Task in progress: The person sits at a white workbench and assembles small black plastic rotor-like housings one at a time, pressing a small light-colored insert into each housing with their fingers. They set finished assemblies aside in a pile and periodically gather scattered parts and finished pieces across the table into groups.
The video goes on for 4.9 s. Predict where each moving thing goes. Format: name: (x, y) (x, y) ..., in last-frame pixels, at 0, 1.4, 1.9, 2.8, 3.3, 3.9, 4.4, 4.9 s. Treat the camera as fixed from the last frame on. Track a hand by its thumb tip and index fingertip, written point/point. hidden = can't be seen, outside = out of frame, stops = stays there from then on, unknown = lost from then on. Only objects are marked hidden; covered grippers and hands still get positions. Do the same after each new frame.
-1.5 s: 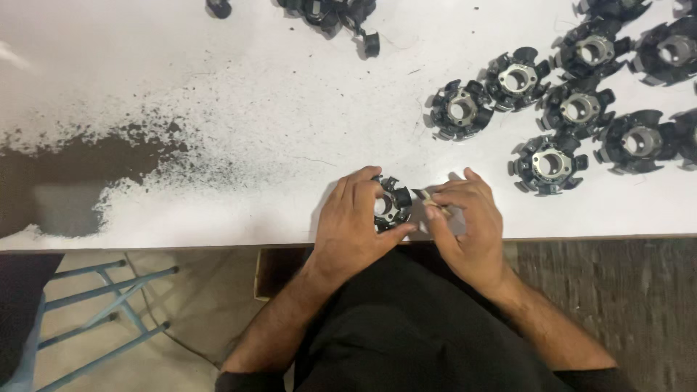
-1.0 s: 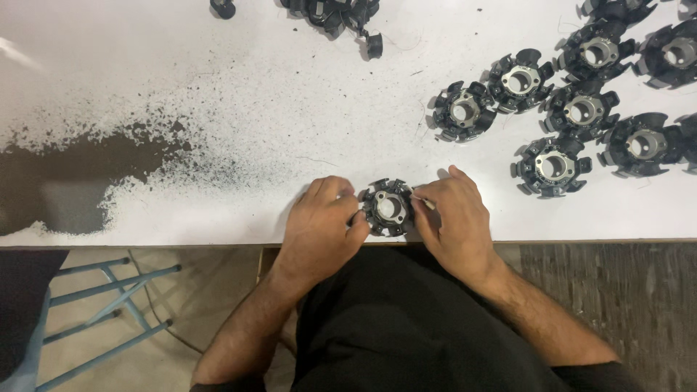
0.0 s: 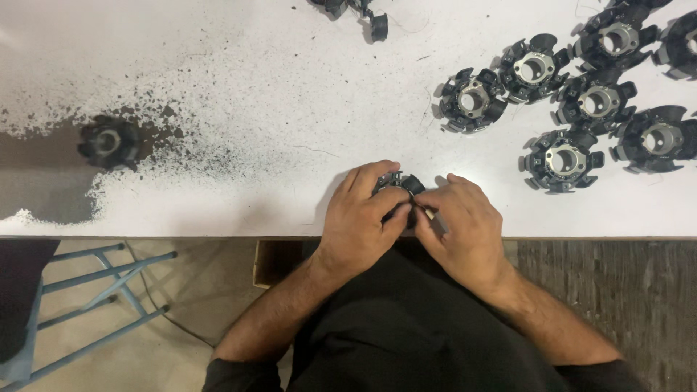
small blade tool with pale handle: (426, 211) hidden hidden (414, 199) (517, 138) (543, 144) (439, 200) hidden
black rotor housing with metal hub: (397, 200) (398, 201) (398, 201) (403, 203) (492, 143) (559, 87) stops
black rotor housing with metal hub: (109, 143) (109, 143) (109, 143) (109, 143) (109, 143) (307, 164) (408, 208) (397, 201)
left hand: (405, 211)/(402, 196) (393, 195)/(388, 183) (385, 202)/(390, 188) (387, 205)/(387, 193) (293, 163)/(289, 162) (342, 195)/(274, 119) (420, 214)/(403, 197) (370, 225)/(360, 208)
right hand: (418, 212)/(424, 200) (422, 194)/(430, 187) (418, 195)/(423, 186) (415, 212)/(416, 203) (510, 141)/(512, 132) (543, 148)/(555, 143) (438, 207)/(447, 194) (422, 191)/(426, 178)

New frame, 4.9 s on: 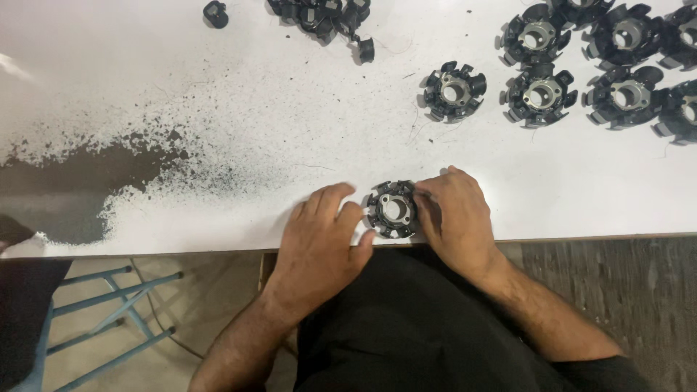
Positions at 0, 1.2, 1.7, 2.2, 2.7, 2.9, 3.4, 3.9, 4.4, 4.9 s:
small blade tool with pale handle: hidden (433, 222) (425, 219) (427, 218) (430, 218) (429, 216) (449, 211) (437, 206) (441, 218) (438, 232)
black rotor housing with metal hub: (392, 209) (404, 210) (406, 208) (408, 208) (409, 209) (409, 208) (411, 211) (413, 218) (415, 220) (417, 222)
left hand: (369, 235)/(359, 218) (404, 213)/(400, 204) (406, 213)/(403, 204) (409, 210)/(407, 199) (410, 208)/(407, 201) (408, 207)/(405, 198) (403, 212)/(393, 198) (405, 216)/(405, 198) (404, 213)/(407, 198) (399, 217)/(399, 207)
right hand: (419, 200)/(421, 187) (422, 223)/(428, 212) (421, 225)/(424, 212) (426, 224)/(425, 215) (425, 219)/(427, 211) (426, 218)/(425, 209) (446, 210)/(453, 201) (433, 206)/(443, 199) (433, 215)/(440, 206) (429, 230)/(436, 223)

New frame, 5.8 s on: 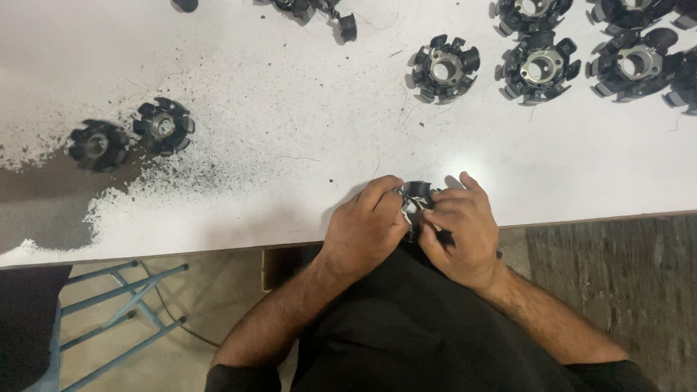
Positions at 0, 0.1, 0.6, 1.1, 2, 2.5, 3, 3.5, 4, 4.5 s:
small blade tool with pale handle: (423, 207) (423, 206) (551, 138) (504, 165) (432, 178) (434, 205) (433, 209) (429, 206) (441, 200) (431, 213)
black rotor housing with metal hub: (415, 209) (415, 209) (524, 145) (551, 137) stops
black rotor housing with metal hub: (163, 126) (163, 126) (233, 104) (371, 154) (399, 195) (406, 196) (407, 197) (408, 198) (404, 203) (408, 205)
left hand: (397, 211)/(396, 200) (399, 211)/(397, 201) (273, 114)/(192, 65) (392, 180)/(368, 101) (386, 234)/(376, 218) (402, 201)/(400, 190) (408, 200)/(405, 190) (404, 200)/(402, 190) (395, 189)/(396, 177) (394, 197)/(396, 184)
right hand: (423, 220)/(429, 214) (423, 220)/(429, 214) (551, 154)/(557, 147) (502, 170)/(515, 163) (428, 185)/(437, 173) (429, 211)/(437, 200) (428, 213)/(433, 202) (424, 212)/(427, 204) (433, 201)/(442, 193) (425, 210)/(431, 205)

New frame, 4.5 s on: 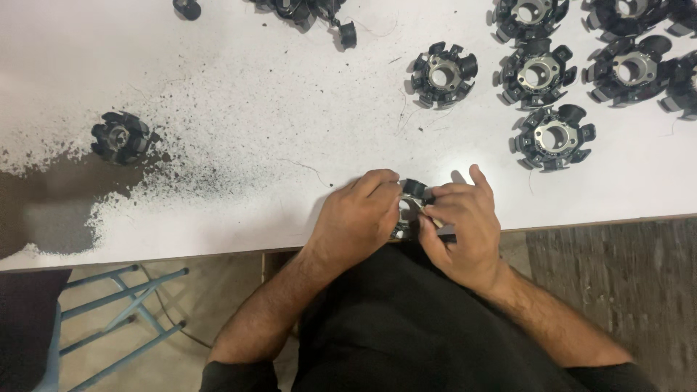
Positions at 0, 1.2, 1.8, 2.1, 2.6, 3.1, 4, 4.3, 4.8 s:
small blade tool with pale handle: (430, 217) (428, 202) (441, 203) (437, 204) (546, 138) (550, 164) (422, 192) (425, 214) (422, 215)
black rotor housing with metal hub: (407, 209) (416, 204) (422, 201) (423, 201) (521, 145) (541, 139) stops
black rotor housing with metal hub: (121, 138) (121, 138) (121, 138) (121, 138) (134, 124) (311, 173) (381, 208) (388, 206) (388, 205)
left hand: (394, 201)/(395, 188) (407, 209)/(405, 198) (416, 205)/(412, 193) (414, 206)/(411, 193) (177, 86)/(78, 64) (356, 188)/(322, 122) (373, 222)/(362, 206) (397, 203)/(392, 188) (390, 206)/(389, 196)
right hand: (424, 214)/(430, 209) (430, 214)/(434, 208) (435, 203)/(443, 200) (435, 208)/(441, 202) (542, 144)/(552, 146) (542, 165)/(560, 162) (420, 196)/(425, 184) (417, 215)/(425, 204) (416, 217)/(421, 208)

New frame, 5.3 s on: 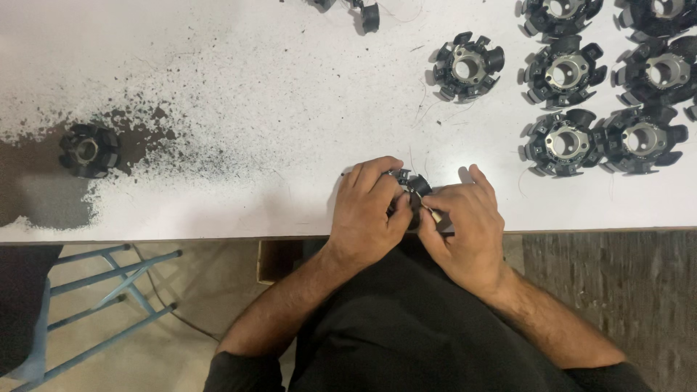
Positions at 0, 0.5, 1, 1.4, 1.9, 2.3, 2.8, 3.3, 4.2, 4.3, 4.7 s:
small blade tool with pale handle: (432, 212) (432, 211) (435, 213) (443, 204) (436, 202) (431, 202) (428, 218) (427, 216) (515, 149) (518, 165) (470, 189)
black rotor housing with metal hub: (406, 198) (406, 198) (407, 199) (405, 202) (404, 205) (403, 207) (407, 207) (410, 207) (492, 127) stops
black rotor housing with metal hub: (88, 150) (88, 150) (88, 150) (88, 150) (88, 150) (88, 150) (88, 150) (88, 150) (185, 142) (240, 155) (378, 188)
left hand: (404, 201)/(398, 191) (404, 200)/(401, 193) (407, 199)/(403, 192) (399, 194)/(398, 180) (394, 201)/(396, 185) (401, 195)/(402, 182) (395, 195)/(394, 183) (395, 205)/(393, 193) (238, 147)/(150, 111) (289, 196)/(210, 138) (394, 203)/(389, 131)
right hand: (422, 212)/(428, 202) (429, 215)/(430, 205) (431, 216)/(430, 206) (434, 204)/(443, 195) (426, 201)/(432, 191) (423, 201)/(429, 192) (417, 215)/(425, 210) (421, 218)/(427, 213) (510, 155)/(521, 151) (511, 169)/(523, 164) (467, 195)/(480, 184)

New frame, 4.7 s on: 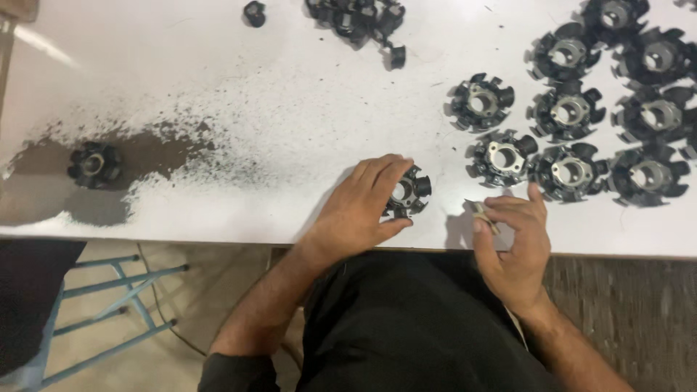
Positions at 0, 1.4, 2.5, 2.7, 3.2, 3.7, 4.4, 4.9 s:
small blade tool with pale handle: (482, 216) (453, 237) (455, 234) (464, 227) (460, 225) (457, 223) (444, 241) (436, 229)
black rotor housing with metal hub: (404, 192) (428, 218) (430, 217) (430, 219) (428, 219) (425, 218) (428, 229) (431, 227)
left hand: (408, 225)/(407, 156) (419, 224)/(420, 212) (427, 218)/(420, 205) (420, 219)/(417, 186) (413, 215)/(415, 200) (408, 213)/(413, 202) (409, 225)/(410, 213) (417, 236)/(415, 223)
right hand: (479, 221)/(492, 211) (445, 236)/(452, 226) (448, 235)/(451, 224) (458, 225)/(466, 216) (452, 222)/(459, 214) (445, 221)/(452, 212) (436, 242)/(443, 233) (437, 241)/(442, 235)

